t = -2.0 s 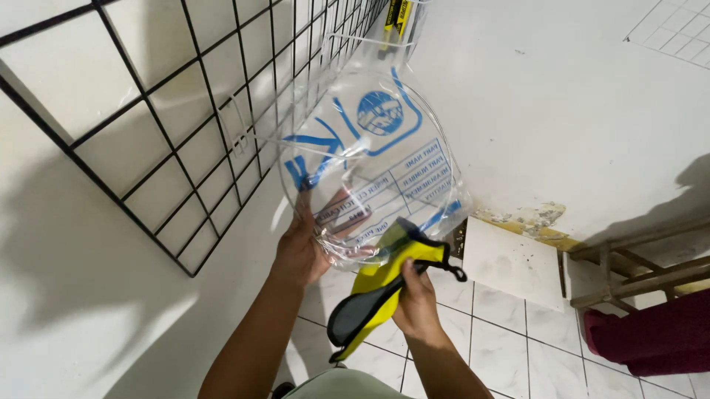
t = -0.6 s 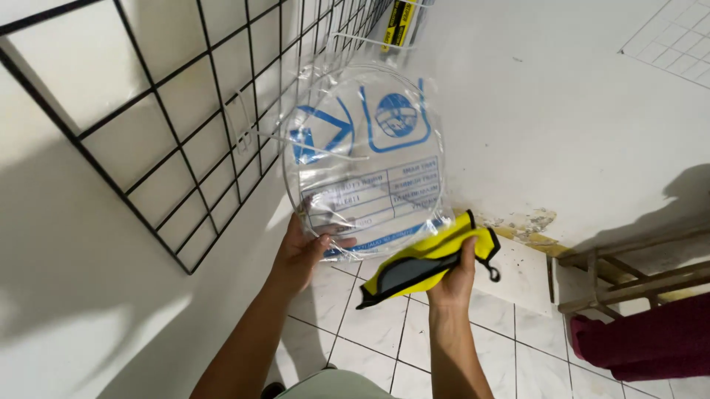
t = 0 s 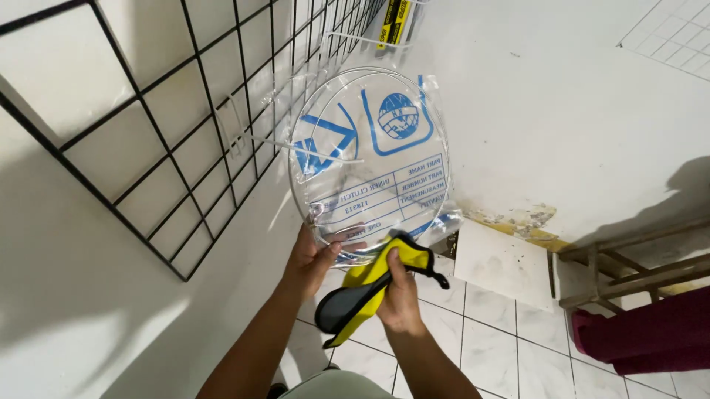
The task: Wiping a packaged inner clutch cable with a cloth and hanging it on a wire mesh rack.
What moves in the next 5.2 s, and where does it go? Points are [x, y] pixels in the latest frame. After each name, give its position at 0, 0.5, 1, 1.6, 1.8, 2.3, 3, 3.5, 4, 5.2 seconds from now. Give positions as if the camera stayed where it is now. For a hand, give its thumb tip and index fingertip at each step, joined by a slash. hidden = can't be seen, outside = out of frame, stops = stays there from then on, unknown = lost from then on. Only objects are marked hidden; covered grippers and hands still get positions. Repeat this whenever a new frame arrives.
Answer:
clutch cable in clear plastic bag with blue print: [371, 164] [375, 163] [359, 157] [383, 166] [401, 158] [390, 180] [393, 176] [429, 157] [425, 162] [375, 161]
yellow and gray cloth: [375, 285] [433, 263] [357, 290] [410, 266] [409, 266] [384, 279] [435, 266] [431, 254] [429, 263] [380, 282]
left hand: [340, 246]/[333, 206] [326, 244]/[324, 210] [336, 240]/[328, 206] [329, 247]/[323, 197] [346, 279]/[335, 198] [343, 234]/[332, 202] [328, 238]/[328, 203] [368, 259]/[370, 244] [351, 234]/[348, 198] [352, 235]/[330, 195]
right hand: [397, 253]/[385, 250] [463, 229]/[450, 224] [390, 260]/[372, 251] [434, 232]/[425, 229] [442, 233]/[429, 229] [414, 247]/[405, 245] [464, 227]/[445, 222] [460, 223]/[450, 218] [457, 229]/[446, 225] [386, 250]/[393, 245]

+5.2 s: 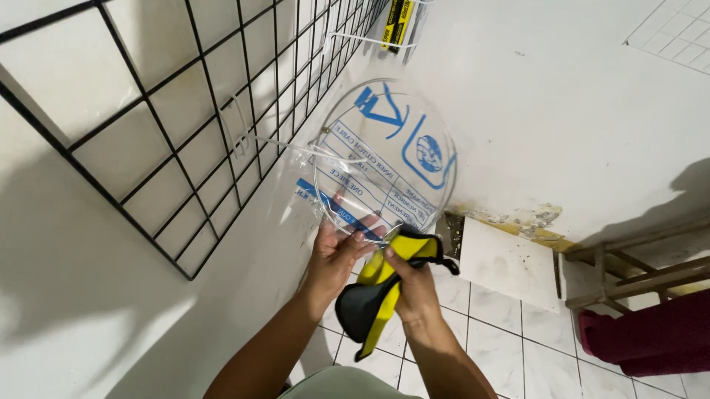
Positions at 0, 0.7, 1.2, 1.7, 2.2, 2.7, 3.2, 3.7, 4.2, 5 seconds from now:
clutch cable in clear plastic bag with blue print: [379, 162] [379, 162] [395, 174] [394, 179] [391, 181] [397, 188] [392, 188] [365, 180] [365, 184] [369, 189]
yellow and gray cloth: [385, 283] [429, 271] [416, 273] [390, 285] [388, 282] [424, 268] [432, 263] [384, 274] [401, 277] [453, 269]
left hand: [358, 236]/[335, 196] [339, 235]/[320, 195] [335, 249]/[324, 206] [324, 247]/[314, 204] [326, 247]/[314, 203] [319, 243]/[311, 200] [307, 252]/[295, 196] [336, 255]/[339, 214] [331, 257]/[332, 220] [331, 259]/[329, 220]
right hand: [391, 250]/[398, 246] [473, 235]/[441, 229] [436, 243]/[436, 236] [414, 251]/[411, 244] [410, 253]/[407, 247] [445, 245]/[437, 241] [455, 238]/[445, 233] [417, 247]/[405, 239] [435, 247]/[425, 244] [515, 241]/[479, 225]

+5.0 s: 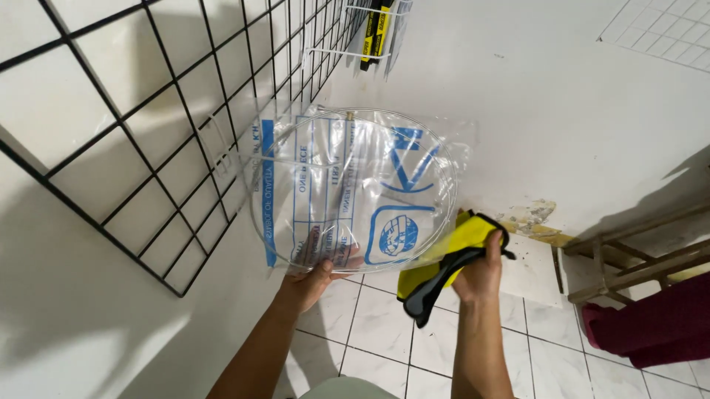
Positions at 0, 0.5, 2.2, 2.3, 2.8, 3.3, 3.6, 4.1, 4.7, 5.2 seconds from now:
clutch cable in clear plastic bag with blue print: [357, 190] [372, 199] [369, 190] [367, 194] [362, 192] [377, 191] [378, 224] [369, 219] [367, 185] [389, 223]
yellow and gray cloth: [447, 262] [417, 283] [380, 234] [394, 233] [372, 238] [368, 227] [393, 180] [398, 185] [385, 240] [426, 199]
left hand: [326, 262]/[321, 224] [332, 255]/[347, 230] [346, 264]/[337, 237] [345, 261]/[336, 235] [344, 265]/[335, 236] [355, 266]/[361, 254] [365, 281]/[371, 247] [359, 276]/[363, 239] [356, 263]/[349, 225] [369, 291]/[376, 282]
right hand: [505, 228]/[469, 217] [442, 246]/[444, 239] [359, 271]/[360, 237] [397, 235]/[417, 199] [363, 281]/[363, 225] [347, 263]/[358, 220] [379, 214]/[394, 170] [391, 201]/[400, 166] [377, 266]/[390, 230] [424, 212]/[434, 186]

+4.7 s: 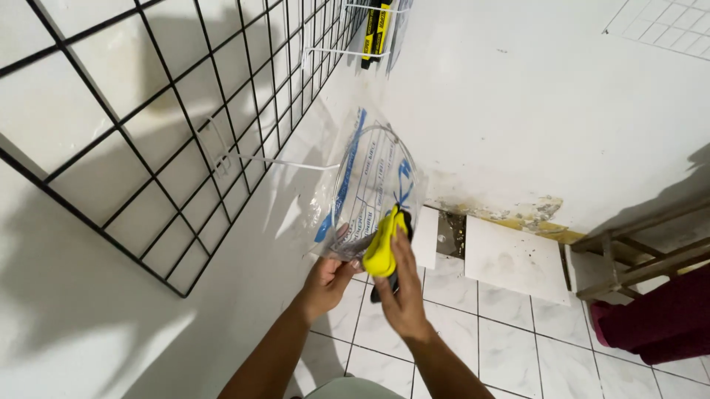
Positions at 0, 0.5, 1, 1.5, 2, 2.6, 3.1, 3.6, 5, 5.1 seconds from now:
clutch cable in clear plastic bag with blue print: [368, 191] [391, 228] [395, 226] [391, 218] [400, 237] [403, 222] [397, 225] [375, 220] [376, 206] [376, 205]
yellow and gray cloth: [386, 246] [428, 205] [396, 221] [399, 240] [447, 249] [450, 258] [441, 259] [506, 239] [358, 234] [358, 245]
left hand: [357, 268]/[350, 230] [371, 296]/[378, 287] [367, 289]/[370, 294] [357, 279]/[366, 280] [347, 270]/[378, 282] [314, 245]/[326, 204] [333, 242]/[346, 211] [320, 233]/[334, 201] [322, 228]/[350, 219] [319, 224]/[348, 204]
right hand: [378, 272]/[391, 236] [426, 218]/[436, 191] [387, 256]/[399, 213] [409, 244]/[410, 225] [496, 246]/[466, 238] [457, 264]/[456, 240] [446, 262]/[449, 242] [508, 247]/[524, 236] [351, 260]/[347, 248] [350, 269]/[345, 256]

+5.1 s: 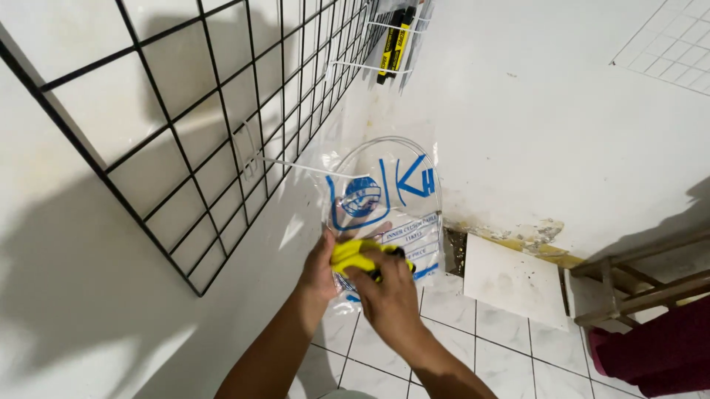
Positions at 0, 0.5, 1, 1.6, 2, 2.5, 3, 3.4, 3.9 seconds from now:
clutch cable in clear plastic bag with blue print: [384, 217] [367, 207] [357, 202] [385, 219] [389, 224] [393, 231] [394, 250] [385, 255] [387, 254]
yellow and gray cloth: [364, 257] [375, 275] [400, 252] [367, 266] [368, 253] [370, 254] [389, 229] [422, 200] [410, 208]
left hand: [325, 234]/[355, 214] [304, 223]/[329, 191] [292, 226]/[308, 195] [327, 249]/[355, 217] [359, 278]/[350, 234] [358, 285]/[359, 240] [363, 293]/[357, 236] [358, 300]/[352, 239] [352, 296]/[364, 264]
right hand: [355, 281]/[350, 268] [373, 294]/[367, 286] [399, 267]/[393, 261] [364, 287]/[360, 276] [365, 274]/[361, 264] [362, 271]/[356, 268] [385, 244]/[380, 236] [418, 219]/[417, 204] [407, 228]/[401, 213]

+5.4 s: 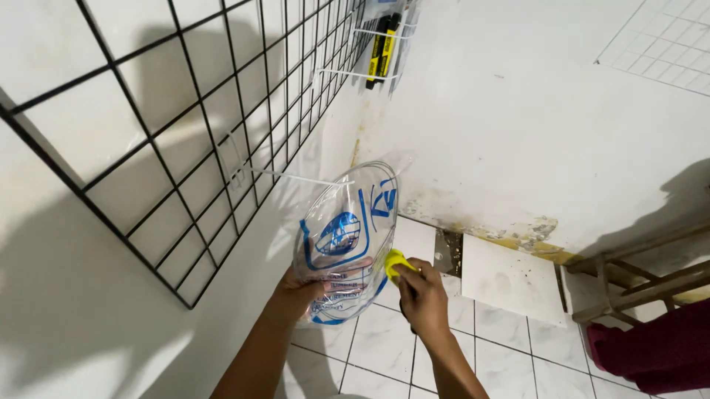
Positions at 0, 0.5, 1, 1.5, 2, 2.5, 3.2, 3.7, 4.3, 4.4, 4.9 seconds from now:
clutch cable in clear plastic bag with blue print: [349, 242] [352, 247] [373, 275] [347, 237] [352, 230] [355, 238] [372, 242] [373, 251] [383, 264] [386, 260] [384, 282]
yellow and gray cloth: [398, 265] [396, 273] [418, 225] [374, 285] [372, 296] [382, 265] [377, 256] [387, 246] [371, 237] [363, 246] [418, 204]
left hand: [324, 291]/[329, 263] [326, 298]/[321, 249] [345, 316]/[358, 298] [327, 291]/[327, 251] [340, 291]/[329, 241] [342, 294]/[331, 258] [344, 299]/[334, 246] [348, 305]/[343, 254] [354, 314]/[351, 256] [351, 311]/[351, 261] [356, 327]/[358, 261]
right hand: [399, 278]/[397, 265] [396, 288]/[394, 275] [415, 244]/[415, 229] [377, 302]/[370, 289] [378, 308]/[371, 298] [384, 279]/[377, 269] [379, 272]/[372, 266] [385, 264]/[381, 252] [372, 257]/[361, 247] [358, 270]/[346, 259] [415, 221]/[415, 206]

